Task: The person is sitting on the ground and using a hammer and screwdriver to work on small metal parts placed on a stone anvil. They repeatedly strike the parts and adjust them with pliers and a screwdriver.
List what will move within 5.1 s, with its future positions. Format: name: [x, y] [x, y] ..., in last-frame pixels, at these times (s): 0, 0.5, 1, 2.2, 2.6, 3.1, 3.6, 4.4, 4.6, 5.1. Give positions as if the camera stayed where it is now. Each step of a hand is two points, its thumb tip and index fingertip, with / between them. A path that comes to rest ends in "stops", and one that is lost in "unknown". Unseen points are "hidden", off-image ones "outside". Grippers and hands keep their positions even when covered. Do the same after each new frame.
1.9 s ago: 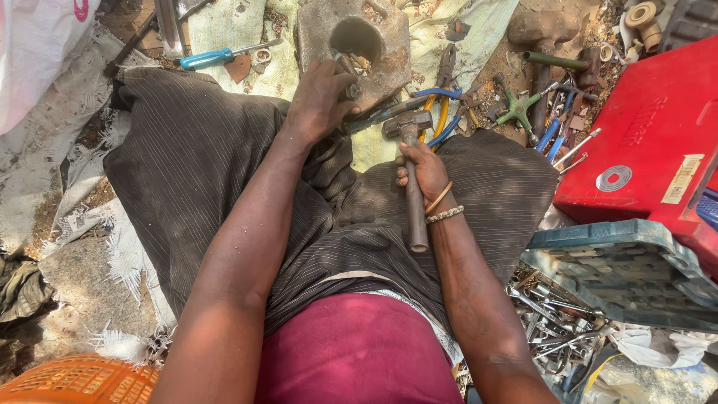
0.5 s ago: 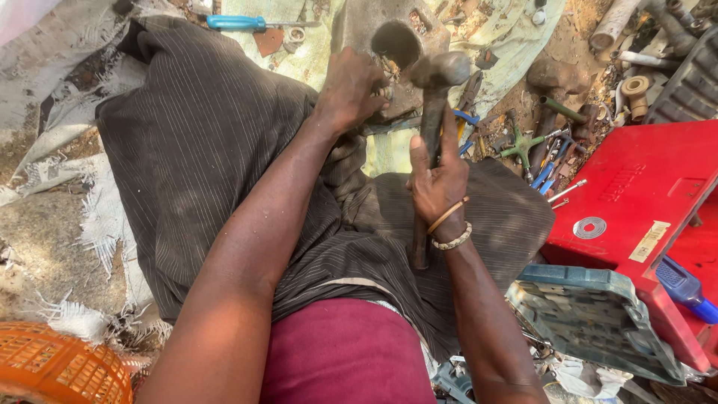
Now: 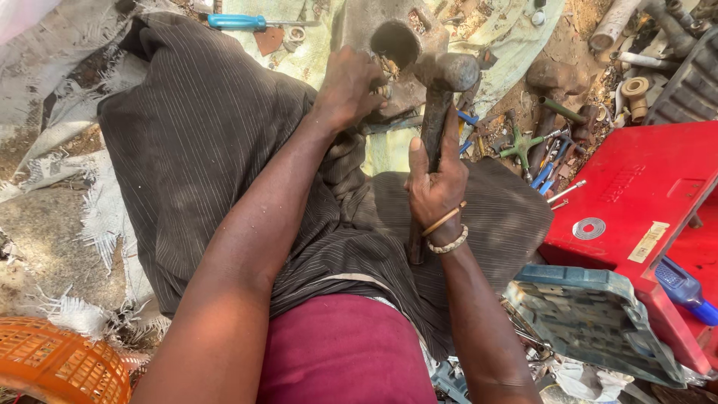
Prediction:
steel hammer: [433, 135] [408, 141] [420, 136] [454, 119] [450, 137] [422, 139] [432, 152] [425, 129] [422, 138] [445, 112]
small round metal part: [380, 81] [381, 81] [381, 82] [385, 85] [388, 95] [389, 90] [390, 85] [375, 86] [376, 90] [373, 74]
left hand: [384, 104]/[379, 85] [383, 102]/[376, 88] [383, 99]/[377, 86] [389, 95]/[382, 83] [387, 104]/[382, 92] [389, 102]/[384, 88] [386, 97]/[384, 80] [383, 99]/[391, 55] [384, 98]/[391, 44] [381, 98]/[383, 41]
right hand: [412, 137]/[450, 100] [403, 138]/[436, 99] [402, 138]/[429, 99] [426, 124]/[470, 88] [429, 127]/[467, 96] [415, 138]/[448, 99] [418, 144]/[444, 116] [408, 130]/[443, 97] [408, 131]/[439, 97] [419, 125]/[452, 91]

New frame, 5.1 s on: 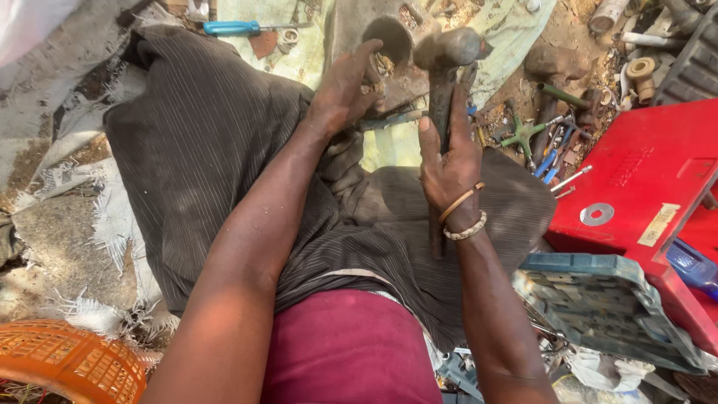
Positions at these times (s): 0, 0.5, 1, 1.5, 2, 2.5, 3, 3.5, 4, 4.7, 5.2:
steel hammer: [440, 118] [434, 160] [421, 143] [407, 142] [408, 142] [415, 150] [438, 118] [434, 148] [423, 151] [414, 156] [435, 134]
small round metal part: [370, 86] [372, 92] [374, 98] [375, 97] [376, 95] [377, 90] [379, 84] [377, 97] [385, 104] stops
left hand: [379, 108]/[378, 54] [388, 111]/[382, 95] [378, 108]/[383, 52] [376, 110]/[380, 47] [380, 107]/[379, 45] [379, 106]/[377, 42] [379, 107]/[377, 44] [383, 107]/[377, 98] [384, 108]/[379, 95] [379, 111]/[377, 96] [380, 109]/[375, 101]
right hand: [415, 132]/[446, 98] [425, 154]/[444, 127] [407, 145]/[438, 112] [397, 139]/[424, 99] [404, 138]/[436, 102] [404, 143]/[430, 111] [415, 136]/[444, 106] [422, 144]/[451, 116] [401, 141]/[428, 104] [399, 140]/[427, 101] [412, 134]/[446, 99]

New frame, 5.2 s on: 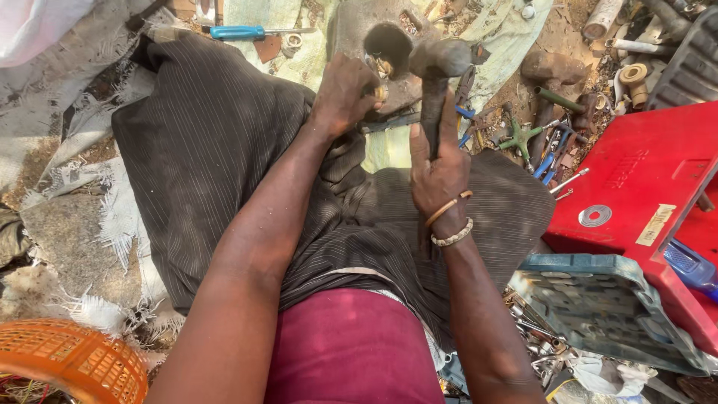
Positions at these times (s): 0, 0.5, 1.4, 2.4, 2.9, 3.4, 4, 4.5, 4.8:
steel hammer: [431, 126] [411, 145] [387, 186] stops
small round metal part: [379, 93] [374, 96] outside outside outside outside [339, 35] [347, 19] [348, 27]
left hand: [376, 102]/[372, 95] [377, 101]/[374, 91] [343, 4]/outside outside outside outside [349, 36]/[332, 24] [359, 20]/[343, 7] [362, 32]/[351, 17]
right hand: [408, 126]/[441, 90] [406, 133]/[434, 98] [406, 142]/[411, 155] [372, 59]/[380, 65] [371, 60]/[379, 63] [430, 49]/[426, 43] [420, 132]/[411, 128] [428, 116]/[419, 70] [402, 87]/[403, 58]

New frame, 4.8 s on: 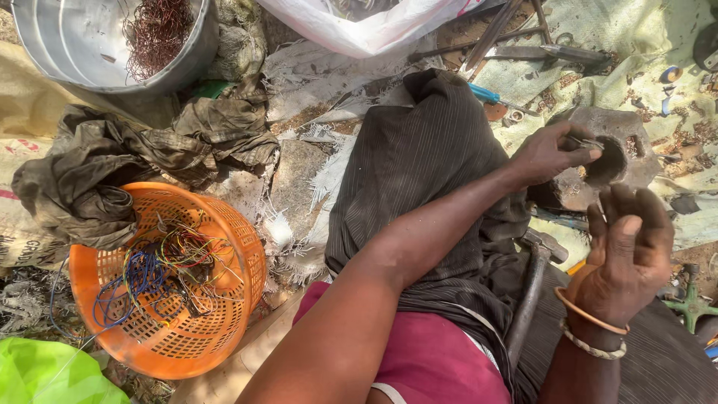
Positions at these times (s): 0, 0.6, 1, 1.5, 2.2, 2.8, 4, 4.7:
small round metal part: [586, 146] [621, 265] [624, 260] [630, 259] [613, 255] [594, 248] [598, 264] [614, 263]
left hand: [599, 156]/[594, 139] [624, 278]/[653, 254] [630, 266]/[649, 251] [637, 258]/[637, 248] [616, 226]/[613, 228] [581, 212]/[582, 227] outside [620, 270]/[629, 249]
right hand: [638, 220]/[648, 198] [642, 270]/[630, 247] [638, 269]/[628, 256] [634, 268]/[632, 250] [636, 270]/[628, 249] [573, 250]/[612, 244] [592, 265]/[600, 247] [596, 267]/[623, 253]

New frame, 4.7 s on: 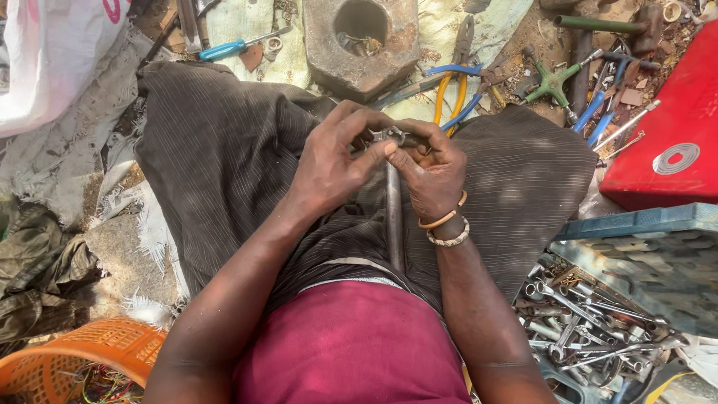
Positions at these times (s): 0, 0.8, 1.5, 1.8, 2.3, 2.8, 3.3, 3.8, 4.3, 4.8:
steel hammer: [394, 200] [394, 200] [404, 172] [407, 140] [387, 113] [416, 171] [388, 201] stops
small round metal part: [392, 138] [386, 116] [377, 70] [373, 71] [374, 70] [374, 63] [361, 40] [356, 35] [353, 35] [349, 34]
left hand: [391, 144]/[386, 120] [379, 115]/[383, 92] [377, 83]/[377, 65] [378, 84]/[375, 66] [373, 86]/[372, 47] [375, 75]/[368, 55] [370, 50]/[362, 26] [363, 44]/[356, 24] [360, 45]/[351, 24] [358, 43]/[351, 21]
right hand: [388, 151]/[399, 120] [393, 129]/[403, 110] [398, 147]/[397, 154] [403, 136]/[427, 106] [374, 111]/[409, 71] [419, 142]/[420, 131] [403, 122]/[406, 124] [418, 98]/[417, 93] [391, 73]/[391, 71] [387, 78]/[395, 74]

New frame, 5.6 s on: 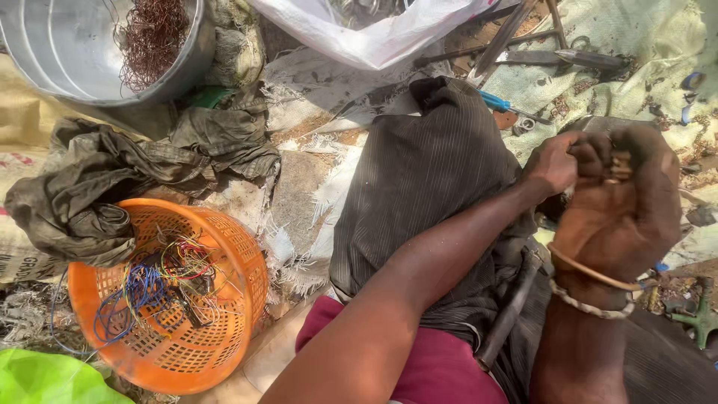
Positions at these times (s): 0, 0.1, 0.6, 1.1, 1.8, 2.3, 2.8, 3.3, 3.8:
steel hammer: [514, 301] [514, 301] [509, 299] [549, 291] [635, 278] [597, 272] [584, 275] [602, 283] [545, 301]
small round metal part: [599, 170] [596, 171] [588, 175] [592, 206] [589, 204] [581, 208] [574, 217] [593, 206] [589, 208]
left hand: [613, 162]/[607, 146] [630, 178]/[626, 162] [593, 190]/[601, 165] [588, 218]/[605, 206] [577, 217]/[626, 180] [577, 223]/[623, 178] [579, 218]/[629, 173] [585, 229]/[626, 189] [577, 224]/[605, 202]
right hand: [664, 179]/[646, 157] [648, 196]/[688, 133] [495, 305]/[528, 293] [559, 269]/[549, 263] [603, 269]/[658, 265] [586, 267]/[643, 259] [578, 269]/[628, 259] [586, 275]/[632, 271] [558, 286]/[561, 272]

